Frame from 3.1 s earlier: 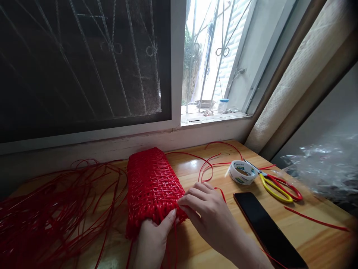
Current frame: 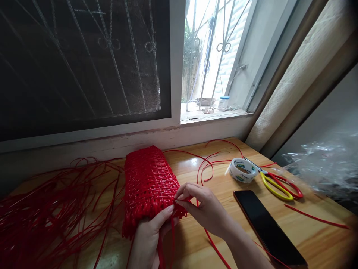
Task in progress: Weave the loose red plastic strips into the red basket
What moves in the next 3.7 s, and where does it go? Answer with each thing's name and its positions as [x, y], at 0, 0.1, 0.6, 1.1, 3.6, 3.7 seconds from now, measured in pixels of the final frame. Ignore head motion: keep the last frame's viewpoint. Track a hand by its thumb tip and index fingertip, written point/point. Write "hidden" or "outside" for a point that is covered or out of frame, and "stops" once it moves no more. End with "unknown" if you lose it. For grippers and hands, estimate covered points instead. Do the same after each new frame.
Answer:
red woven basket: [150, 188] [152, 188] [152, 188] [152, 188] [159, 188] [159, 188]
red plastic strip: [173, 235] [173, 236] [174, 235] hidden [192, 167] [192, 167]
right hand: [179, 200]/[180, 205] [182, 201]/[179, 207] [180, 201]/[178, 213] [178, 198]/[174, 208] [188, 224]/[183, 213] [189, 221]/[182, 213]

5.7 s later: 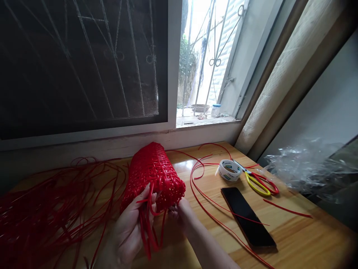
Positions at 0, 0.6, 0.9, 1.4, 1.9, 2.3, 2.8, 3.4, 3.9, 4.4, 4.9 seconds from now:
red plastic strip: [163, 228] [176, 251] [191, 256] [193, 265] [199, 231] [186, 215] stops
red plastic strip: [210, 214] [210, 214] [210, 214] [210, 214] [210, 214] [206, 208] [237, 168] [218, 204] [193, 246] [199, 172] [222, 179]
left hand: [148, 193]/[152, 186] [152, 192]/[153, 189] [164, 195]/[163, 191] [163, 193]/[160, 190] [160, 198]/[159, 195] [159, 200]/[158, 195] [140, 211]/[126, 202] [164, 237]/[169, 244] [176, 239]/[175, 244] [165, 235]/[168, 250] [184, 258]/outside
right hand: [169, 194]/[170, 197] [178, 264]/[182, 252] [191, 219]/[194, 203] [192, 188]/[180, 184] [198, 177]/[192, 159] [211, 212]/[208, 207] [231, 175]/[228, 167] [214, 206]/[212, 199] [201, 239]/[197, 244] [225, 189]/[227, 193] outside/[167, 244]

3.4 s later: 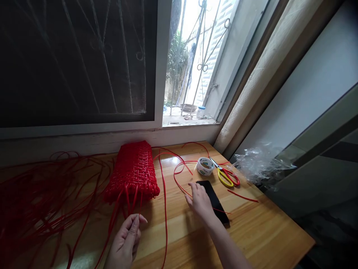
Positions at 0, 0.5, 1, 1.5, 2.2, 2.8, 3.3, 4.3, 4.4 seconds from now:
red plastic strip: [187, 193] [151, 213] [173, 167] [188, 172] [192, 176] [189, 183] [185, 172] [183, 170] [183, 170]
left hand: [141, 219]/[146, 225] [150, 220]/[151, 225] [142, 217]/[144, 230] [155, 233]/[155, 251] [133, 204]/[131, 208] [148, 182]/[150, 179] [151, 183]/[152, 180] unknown
right hand: [187, 196]/[186, 190] [167, 217]/[164, 220] [197, 182]/[199, 185] [143, 258]/[143, 224] [159, 193]/[154, 196] [159, 176]/[151, 176] [159, 177]/[155, 182] [158, 183]/[158, 191] [158, 183]/[158, 190]

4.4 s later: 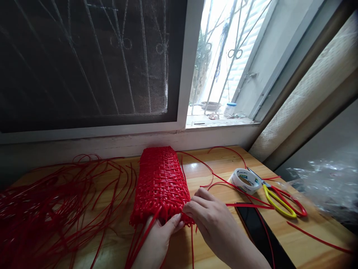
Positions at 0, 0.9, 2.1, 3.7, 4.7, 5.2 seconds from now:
red plastic strip: [241, 205] [236, 209] [235, 204] [237, 205] [233, 197] [224, 198]
left hand: [184, 212]/[179, 211] [181, 210]/[179, 210] [181, 206]/[177, 208] [175, 204]/[172, 199] [175, 205]/[172, 203] [170, 205]/[166, 207]
right hand: [189, 210]/[190, 221] [185, 208]/[182, 219] [184, 207]/[181, 218] [183, 204]/[185, 214] [184, 199]/[186, 205] [180, 201]/[179, 208]

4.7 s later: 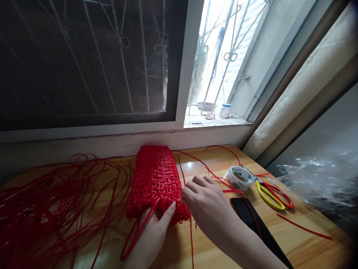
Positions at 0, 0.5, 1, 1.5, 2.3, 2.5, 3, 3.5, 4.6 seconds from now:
red plastic strip: [229, 191] [221, 193] [219, 194] [221, 203] [175, 230] [190, 168] [186, 165] [183, 166] [175, 166]
left hand: [176, 200]/[172, 199] [171, 201]/[167, 203] [175, 201]/[172, 205] [171, 197]/[171, 198] [172, 195]/[170, 196] [174, 196]/[173, 194] [170, 198]/[169, 193] stops
right hand: [184, 195]/[186, 201] [180, 197]/[179, 204] [178, 196]/[177, 203] [179, 219]/[171, 212] [187, 253]/[178, 259] [192, 218]/[190, 215] [188, 199]/[181, 194] [187, 206]/[178, 203] [180, 197]/[170, 199]

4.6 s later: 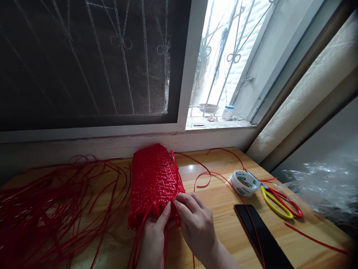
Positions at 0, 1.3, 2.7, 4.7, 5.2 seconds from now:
red woven basket: [156, 186] [153, 187] [159, 188] [157, 189] [162, 191]
red plastic strip: [176, 170] [153, 202] [188, 208] [183, 202] [188, 195]
left hand: [172, 204]/[170, 198] [170, 201]/[167, 198] [187, 215]/[180, 206] [173, 204]/[173, 216] [183, 209]/[179, 222]
right hand: [181, 205]/[171, 205] [177, 213]/[173, 223] [180, 197]/[181, 200] [191, 207]/[184, 204] [193, 193]/[188, 194]

